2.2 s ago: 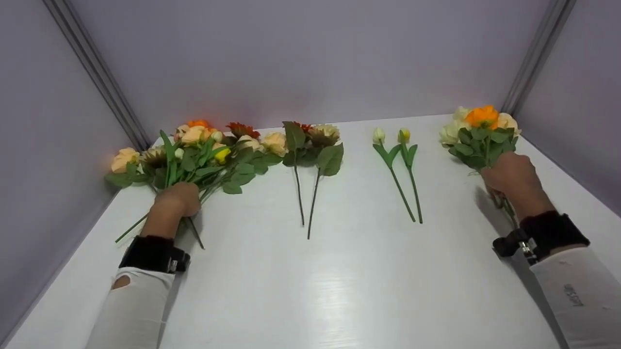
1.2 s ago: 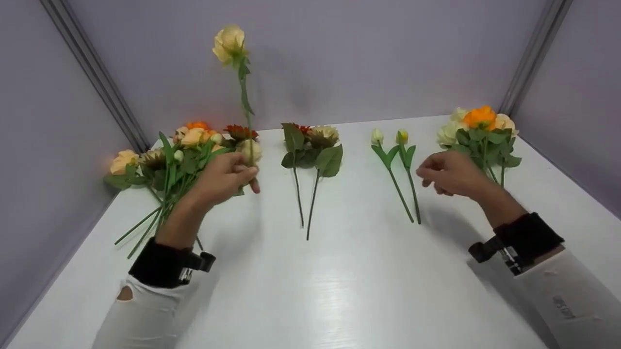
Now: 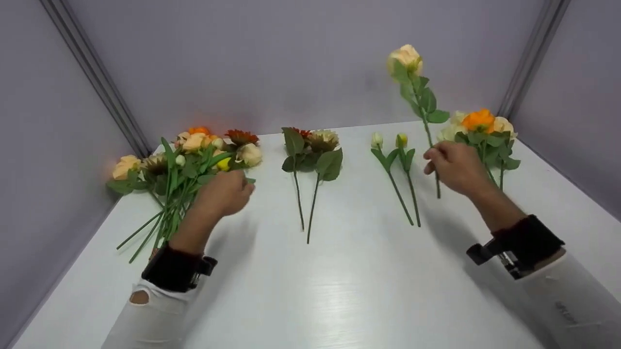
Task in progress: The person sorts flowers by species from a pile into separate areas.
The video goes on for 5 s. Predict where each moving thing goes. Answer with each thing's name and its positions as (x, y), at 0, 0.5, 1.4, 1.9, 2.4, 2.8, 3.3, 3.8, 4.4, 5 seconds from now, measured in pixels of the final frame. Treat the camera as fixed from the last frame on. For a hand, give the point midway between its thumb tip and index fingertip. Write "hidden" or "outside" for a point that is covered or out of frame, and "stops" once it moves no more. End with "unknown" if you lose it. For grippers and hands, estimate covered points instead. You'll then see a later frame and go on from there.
peach rose: (420, 107) (490, 144) (474, 152) stops
cream rose: (239, 166) (239, 166) (236, 171) (281, 148) (327, 136) (439, 67) (487, 135) (467, 147) (463, 154) (456, 160)
red gerbera daisy: (232, 157) (232, 157) (232, 157) (232, 157) (232, 157) (232, 157) (232, 157) (232, 157) (235, 172) (274, 145)
left hand: (253, 191) (230, 211) (227, 193) (298, 182) (306, 175) (232, 185) (214, 216) (216, 220) (228, 209) (272, 199)
right hand: (426, 156) (497, 182) (473, 172) (344, 238) (355, 224) (430, 156) (491, 180) (491, 197) (487, 196) (477, 191)

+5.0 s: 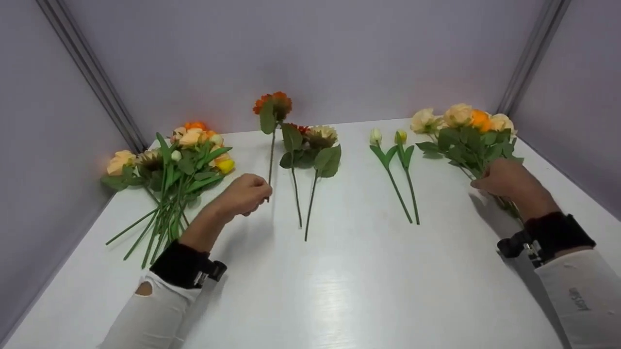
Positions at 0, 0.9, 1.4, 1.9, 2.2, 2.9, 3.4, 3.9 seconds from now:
red gerbera daisy: (272, 141) (280, 186) stops
pink tulip: hidden hidden hidden hidden hidden (195, 208) (218, 175) (224, 162)
left hand: (269, 196) (275, 211) (186, 208) (181, 205) (173, 188) (203, 200) (217, 187) (228, 168)
right hand: (476, 189) (471, 184) (463, 174) (459, 174) stops

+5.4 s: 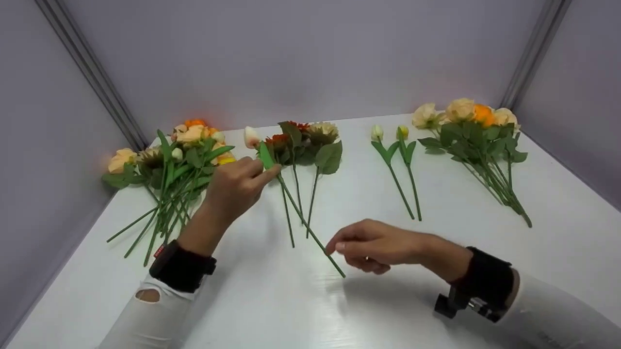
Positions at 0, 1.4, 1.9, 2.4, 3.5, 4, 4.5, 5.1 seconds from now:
pink tulip: (289, 197) (404, 173) stops
peach rose: (188, 167) (186, 168) (199, 151) (303, 170) (493, 73) (504, 150) stops
left hand: (275, 167) (190, 197) (209, 174) (322, 207) (190, 189) (193, 210) unknown
right hand: (335, 245) (421, 198) (419, 204) (352, 245) (506, 151) (523, 189) (512, 190) (502, 180)

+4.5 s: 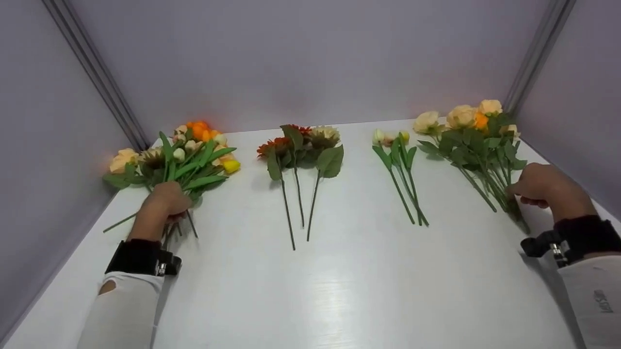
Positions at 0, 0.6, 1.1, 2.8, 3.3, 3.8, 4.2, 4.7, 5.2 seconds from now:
white tulip: hidden hidden (183, 175) (407, 165) (406, 172) stops
yellow tulip: (193, 186) (193, 186) (193, 186) (193, 186) (198, 186) (220, 163) (276, 173) (295, 172) (336, 148)
right hand: (512, 197) (502, 186) (490, 179) (416, 189) (415, 194) (408, 191) (346, 216) (324, 239) (352, 204)

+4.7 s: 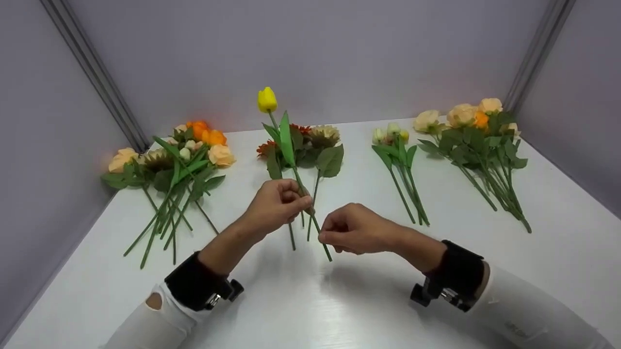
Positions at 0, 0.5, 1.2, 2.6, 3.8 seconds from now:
yellow tulip: (295, 173) (337, 148) (397, 160) (383, 174) (383, 174)
pale pink tulip: hidden hidden (175, 174) (337, 151) (401, 159)
left hand: (312, 200) (259, 183) (192, 196) (315, 204) (219, 194)
right hand: (325, 240) (353, 204) (414, 193) (342, 193) (409, 176)

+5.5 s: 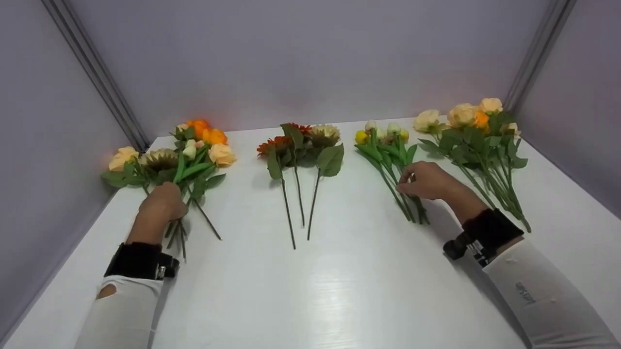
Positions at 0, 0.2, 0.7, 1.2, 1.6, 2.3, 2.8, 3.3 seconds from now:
white tulip: (178, 179) (177, 176) (167, 185) (185, 183) (280, 176) (312, 173) (410, 157) (411, 168)
right hand: (399, 187) (398, 186) (397, 187) (394, 187) (337, 214) (334, 219) (410, 183) (416, 192)

